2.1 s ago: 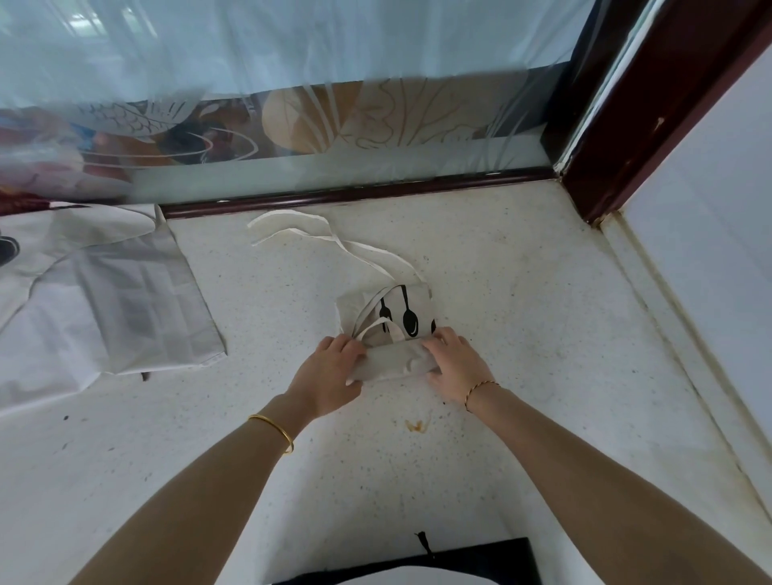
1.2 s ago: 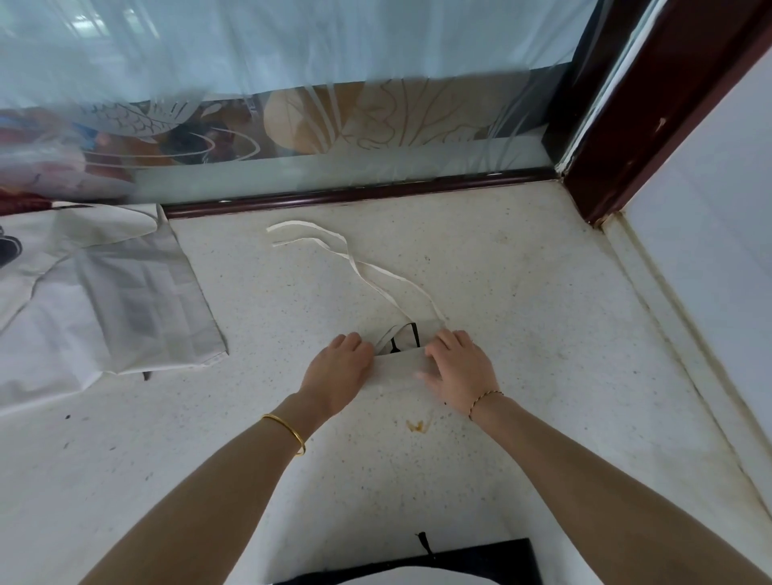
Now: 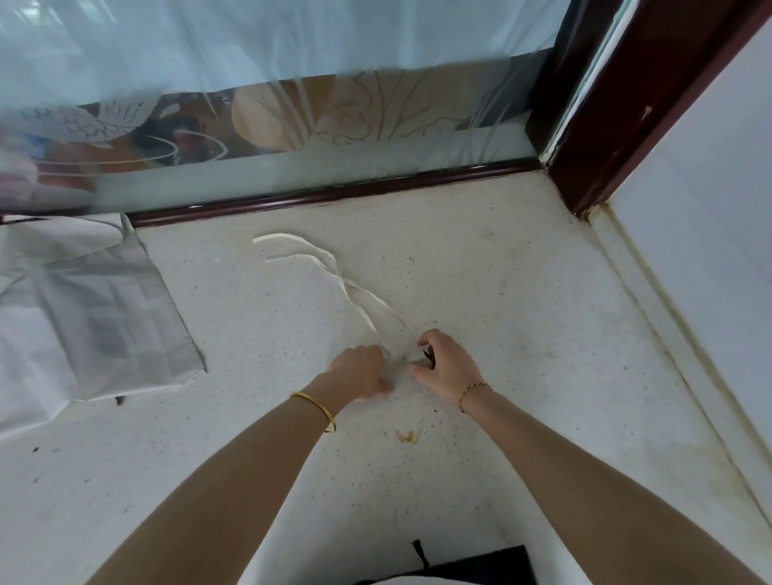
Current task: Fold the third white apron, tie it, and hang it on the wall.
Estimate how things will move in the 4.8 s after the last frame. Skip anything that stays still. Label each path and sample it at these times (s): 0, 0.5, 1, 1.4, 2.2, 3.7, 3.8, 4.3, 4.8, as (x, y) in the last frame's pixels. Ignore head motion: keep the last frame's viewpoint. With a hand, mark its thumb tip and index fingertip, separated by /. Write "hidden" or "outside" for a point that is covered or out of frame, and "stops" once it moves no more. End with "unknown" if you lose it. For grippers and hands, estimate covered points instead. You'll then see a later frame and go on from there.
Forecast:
white apron with utensil print: (398, 367) (351, 385) (367, 361) (389, 341) (424, 323) (397, 389) (390, 373) (416, 323) (398, 348)
left hand: (390, 382)/(377, 360) (369, 381)/(372, 370) (368, 349)/(382, 348) (387, 328)/(406, 331) (374, 286)/(380, 278) (383, 356)/(399, 357) (388, 340)/(399, 340) (392, 325)/(398, 308) (385, 307)/(394, 293)
right hand: (410, 363)/(420, 345) (407, 359)/(411, 369) (390, 339)/(411, 375) (397, 338)/(422, 360) (433, 319)/(436, 345) (401, 372)/(428, 383) (404, 354)/(415, 345) (425, 341)/(416, 342) (417, 358)/(410, 346)

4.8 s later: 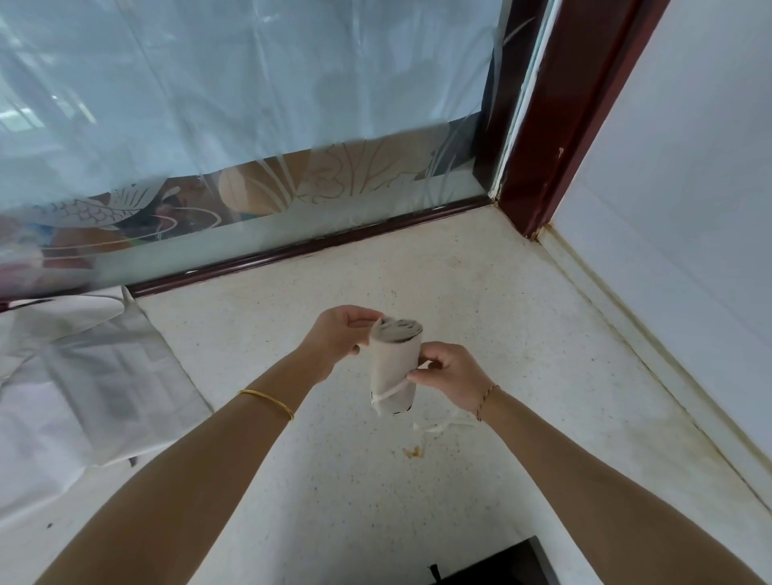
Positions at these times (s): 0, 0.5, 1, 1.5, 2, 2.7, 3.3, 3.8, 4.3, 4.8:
white apron with utensil print: (393, 367) (396, 453) (414, 449) (416, 449) (419, 453) (427, 453) (418, 441) (416, 446) stops
left hand: (378, 332)/(383, 319) (412, 395)/(413, 381) (426, 408)/(430, 404) (431, 409)/(438, 420) (430, 422)/(444, 418) (429, 407)/(430, 403) (398, 434)/(401, 433) (414, 405)/(415, 414) (366, 403)/(362, 412) (396, 395)/(401, 410)
right hand: (412, 373)/(404, 364) (423, 449)/(409, 438) (435, 414)/(443, 410) (458, 407)/(440, 408) (457, 400)/(448, 409) (444, 410)/(432, 412) (491, 387)/(509, 394) (468, 401)/(454, 391) (442, 418)/(445, 419) (439, 416)/(442, 426)

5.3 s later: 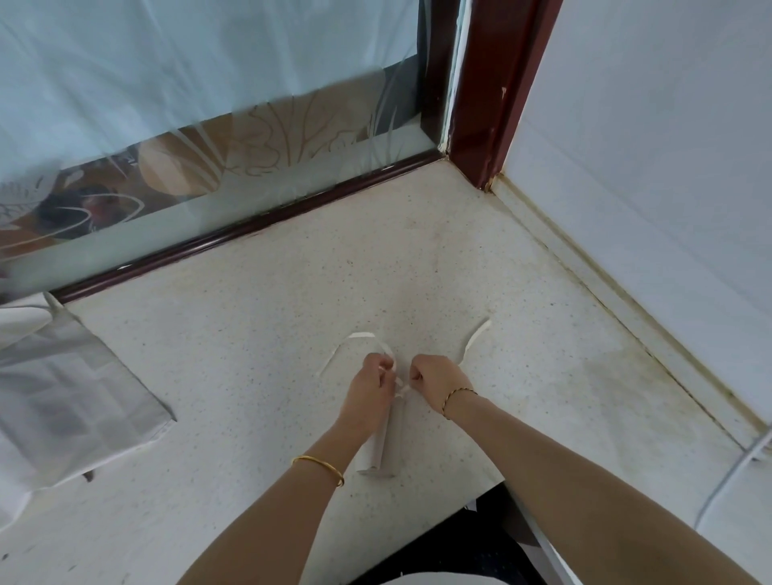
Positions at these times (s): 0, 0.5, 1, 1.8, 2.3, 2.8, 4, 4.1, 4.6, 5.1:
white apron with utensil print: (385, 432) (384, 432) (384, 425) (381, 430) (386, 430) (383, 426) (374, 413) (373, 414) (399, 374) (576, 232)
left hand: (389, 369)/(393, 373) (395, 372)/(401, 390) (388, 370)/(402, 386) (396, 393)/(394, 389) (375, 386)/(384, 387) (383, 389)/(388, 387) (340, 396)/(343, 403) (340, 395)/(344, 403) (359, 353)/(358, 353) (544, 131)/(551, 105)
right hand: (419, 375)/(418, 379) (405, 342)/(394, 331) (407, 358)/(402, 361) (401, 389)/(396, 389) (395, 378)/(395, 381) (396, 384)/(397, 382) (428, 379)/(425, 374) (430, 380)/(427, 379) (452, 317)/(440, 321) (640, 87)/(619, 107)

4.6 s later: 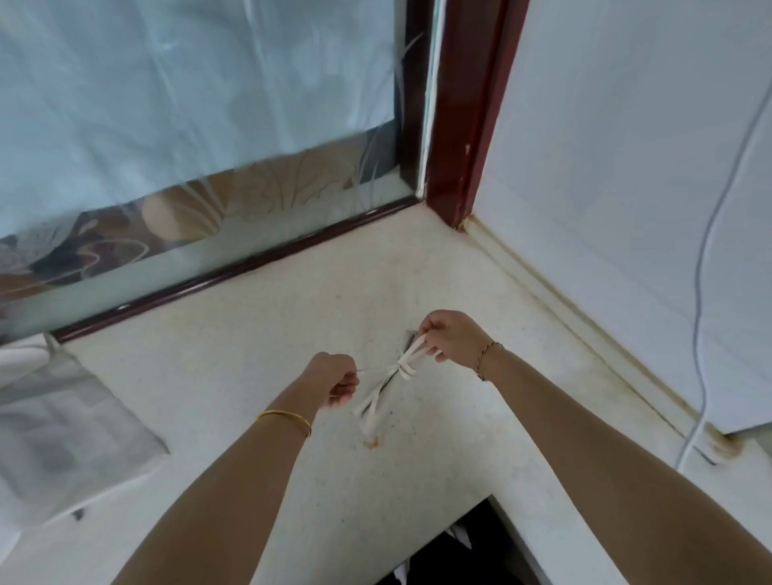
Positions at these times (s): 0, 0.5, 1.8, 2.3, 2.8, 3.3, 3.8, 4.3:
white apron with utensil print: (387, 392) (526, 258) outside outside outside outside outside outside
left hand: (350, 374)/(349, 374) (495, 179)/(499, 160) unknown
right hand: (433, 338)/(423, 341) (560, 148)/(545, 162) unknown

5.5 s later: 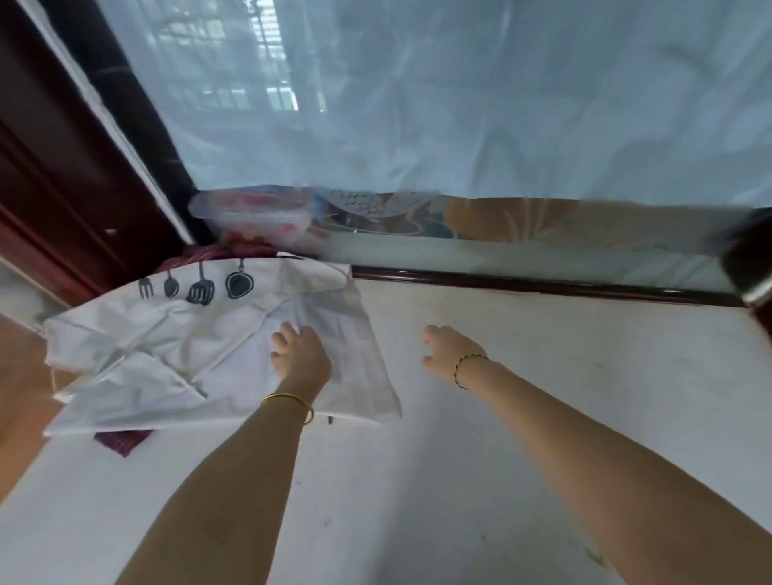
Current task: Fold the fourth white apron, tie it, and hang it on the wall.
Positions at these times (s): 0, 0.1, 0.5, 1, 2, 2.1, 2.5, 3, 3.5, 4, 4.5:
white apron with utensil print: (223, 350) (223, 350) (211, 341) (244, 349) outside outside (592, 418) (556, 429) (580, 473) (578, 466) (569, 449)
left hand: (310, 351)/(303, 332) (283, 350)/(280, 334) (244, 347)/(253, 332) (289, 261)/(293, 234) outside (619, 207)/(648, 202) (428, 383)/(426, 364) (415, 473)/(413, 468) (489, 407)/(498, 405) (504, 410)/(535, 397) (501, 364)/(503, 335)
right hand: (428, 353)/(427, 338) (410, 351)/(409, 337) (386, 371)/(383, 356) (395, 367)/(400, 351) outside outside (519, 472)/(539, 480) (567, 412)/(561, 414) (638, 487)/(631, 481) (618, 429)/(604, 406) (570, 415)/(582, 384)

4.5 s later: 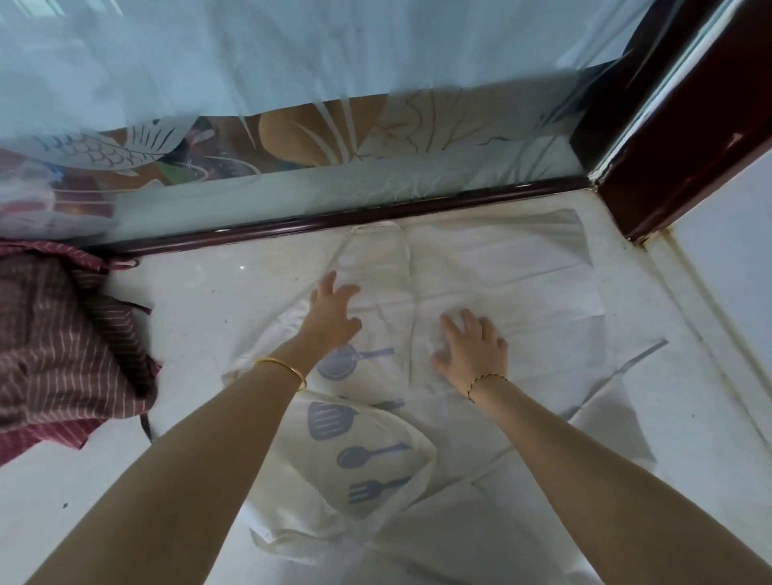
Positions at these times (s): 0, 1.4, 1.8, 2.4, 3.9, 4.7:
white apron with utensil print: (434, 392) (416, 411) (424, 416) (431, 423) (396, 343) (417, 347)
left hand: (355, 319)/(355, 282) (224, 461)/(215, 453) outside/(226, 541) (362, 464)/(365, 444) (349, 243)/(362, 248) (308, 454)/(299, 404)
right hand: (434, 354)/(444, 315) (394, 450)/(412, 405) (354, 474)/(388, 425) (432, 435)/(429, 421) (407, 192)/(387, 150) (409, 437)/(414, 366)

